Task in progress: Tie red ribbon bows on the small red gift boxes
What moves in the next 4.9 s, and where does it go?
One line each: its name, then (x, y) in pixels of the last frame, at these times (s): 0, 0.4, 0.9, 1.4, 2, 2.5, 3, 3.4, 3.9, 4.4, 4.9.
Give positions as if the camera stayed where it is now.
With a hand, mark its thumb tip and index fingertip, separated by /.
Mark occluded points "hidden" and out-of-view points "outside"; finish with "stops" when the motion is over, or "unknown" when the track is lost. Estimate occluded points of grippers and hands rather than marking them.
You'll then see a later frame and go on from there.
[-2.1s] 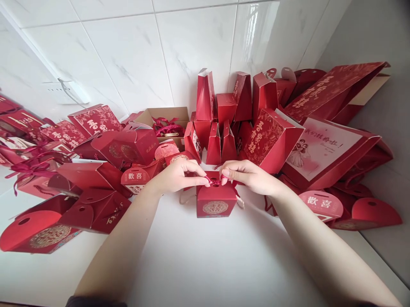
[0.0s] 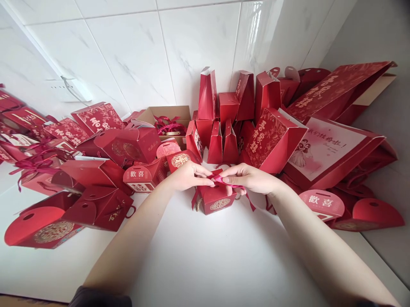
red satin ribbon: (218, 179) (213, 180) (213, 182) (217, 182) (199, 195) (203, 191) (216, 182) (217, 179) (213, 180) stops
left hand: (215, 186)/(218, 180) (216, 187)/(218, 184) (217, 183)/(217, 188) (217, 182)/(218, 186) (212, 180)/(213, 185) (214, 180)/(216, 184) (216, 182)/(218, 184) (217, 181)/(214, 180) (216, 180)/(214, 180) stops
right hand: (224, 181)/(213, 182) (217, 182)/(208, 182) (216, 182)/(215, 177) (219, 177)/(219, 180) (213, 186)/(207, 187) (215, 191)/(213, 193) (219, 176)/(216, 182) (224, 174)/(222, 178) (216, 184)/(215, 181) stops

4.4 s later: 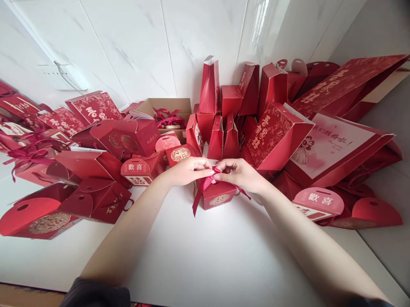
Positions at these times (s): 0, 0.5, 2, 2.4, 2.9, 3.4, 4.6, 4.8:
left hand: (216, 172)/(214, 177) (214, 172)/(211, 175) (210, 176)/(214, 177) (207, 175)/(210, 177) (207, 178)/(204, 176) (207, 179)/(201, 183) (201, 185)/(196, 189) (197, 184)/(194, 188)
right hand: (215, 176)/(215, 176) (215, 177)/(216, 175) (219, 178)/(216, 181) (217, 169)/(215, 174) (214, 178)/(212, 175) (214, 178)/(213, 179) (226, 174)/(227, 178) (227, 174)/(228, 177)

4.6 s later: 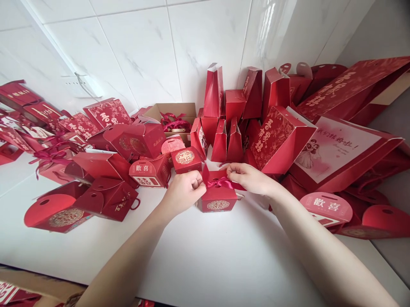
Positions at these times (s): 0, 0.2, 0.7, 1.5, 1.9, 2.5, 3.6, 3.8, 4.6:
small red gift box with gold emblem: (218, 192) (216, 192) (212, 195) (212, 197) (212, 197) (212, 197) (211, 197) (213, 198) (213, 200)
red satin ribbon: (218, 182) (214, 184) (213, 186) (213, 188) (213, 188) (212, 189) (213, 190) (214, 190) (213, 193)
left hand: (203, 186)/(199, 191) (200, 186)/(197, 190) (212, 186)/(209, 181) (201, 182)/(201, 184) (203, 186)/(202, 186) (204, 183)/(205, 187) (206, 188)/(198, 193) (207, 191)/(200, 196) (207, 190)/(198, 198)
right hand: (228, 176)/(229, 181) (230, 177)/(231, 180) (224, 181)/(224, 183) (220, 185)/(228, 194) (220, 184)/(230, 192) (219, 183)/(231, 191) (222, 183)/(234, 191) (223, 183)/(230, 193) (220, 189)/(237, 191)

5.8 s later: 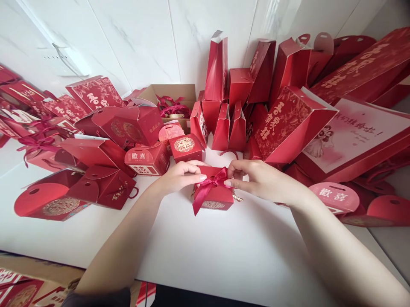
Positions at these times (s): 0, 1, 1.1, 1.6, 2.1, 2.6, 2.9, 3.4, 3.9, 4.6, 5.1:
small red gift box with gold emblem: (214, 188) (212, 178) (212, 177) (213, 180) (215, 186) (215, 186) (214, 186) (214, 188) stops
red satin ribbon: (212, 181) (213, 170) (212, 169) (216, 173) (215, 178) (215, 179) (214, 178) (213, 179) (213, 182) stops
left hand: (208, 177)/(201, 188) (200, 167)/(202, 164) (202, 169)/(207, 156) (208, 172)/(209, 172) (207, 174)/(199, 183) (208, 174)/(196, 184) (208, 174)/(196, 184) (210, 174)/(196, 183) (210, 175)/(194, 184) (212, 175)/(196, 186) (210, 175)/(197, 188)
right hand: (229, 180)/(233, 184) (233, 182)/(237, 185) (229, 180)/(233, 183) (230, 176)/(234, 183) (225, 179)/(234, 186) (228, 182)/(240, 188) (224, 180)/(223, 178) (220, 175)/(224, 180) (222, 179)/(231, 186) (217, 178)/(238, 192) (222, 185)/(240, 200)

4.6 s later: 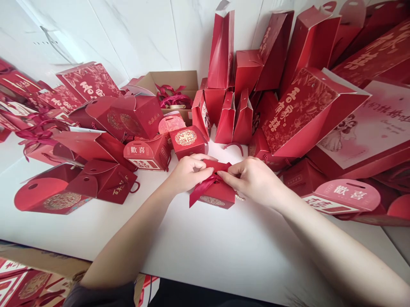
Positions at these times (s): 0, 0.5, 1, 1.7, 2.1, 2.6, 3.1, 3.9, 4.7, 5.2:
left hand: (214, 170)/(198, 182) (212, 170)/(199, 184) (211, 170)/(200, 183) (211, 172)/(198, 182) (208, 168)/(194, 181) (203, 162)/(192, 178) (207, 163)/(194, 178) (217, 175)/(193, 176) (212, 173)/(199, 181) (209, 174)/(197, 182)
right hand: (220, 173)/(242, 189) (226, 181)/(244, 197) (246, 159)/(245, 167) (222, 176)/(223, 179) (224, 173)/(231, 188) (224, 175)/(232, 190) (227, 174)/(231, 187) (225, 171)/(230, 185) (219, 171)/(223, 172) (220, 183)/(219, 182)

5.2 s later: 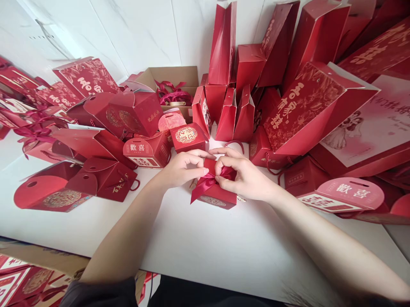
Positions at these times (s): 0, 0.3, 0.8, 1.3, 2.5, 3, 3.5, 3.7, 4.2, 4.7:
small red gift box with gold emblem: (218, 185) (218, 185) (218, 185) (215, 185) (215, 187) (216, 188) (215, 188) (216, 188) (221, 190) (223, 192)
red satin ribbon: (215, 178) (214, 178) (218, 177) (215, 176) (213, 181) (214, 183) (215, 182) (216, 182) (219, 184) (222, 186)
left hand: (209, 172)/(197, 180) (207, 170)/(195, 179) (210, 171)/(197, 182) (210, 169)/(192, 177) (207, 175)/(194, 183) (209, 178)/(196, 183) (211, 177)/(194, 184) (211, 177)/(195, 184) (212, 178)/(201, 189) (214, 181)/(201, 193)
right hand: (220, 181)/(220, 180) (219, 180)/(220, 181) (229, 159)/(225, 164) (227, 168)/(229, 176) (229, 183)/(232, 190) (234, 181)/(235, 187) (225, 188)/(230, 187) (227, 186)/(233, 189) (229, 181)/(244, 192) (237, 190)/(256, 194)

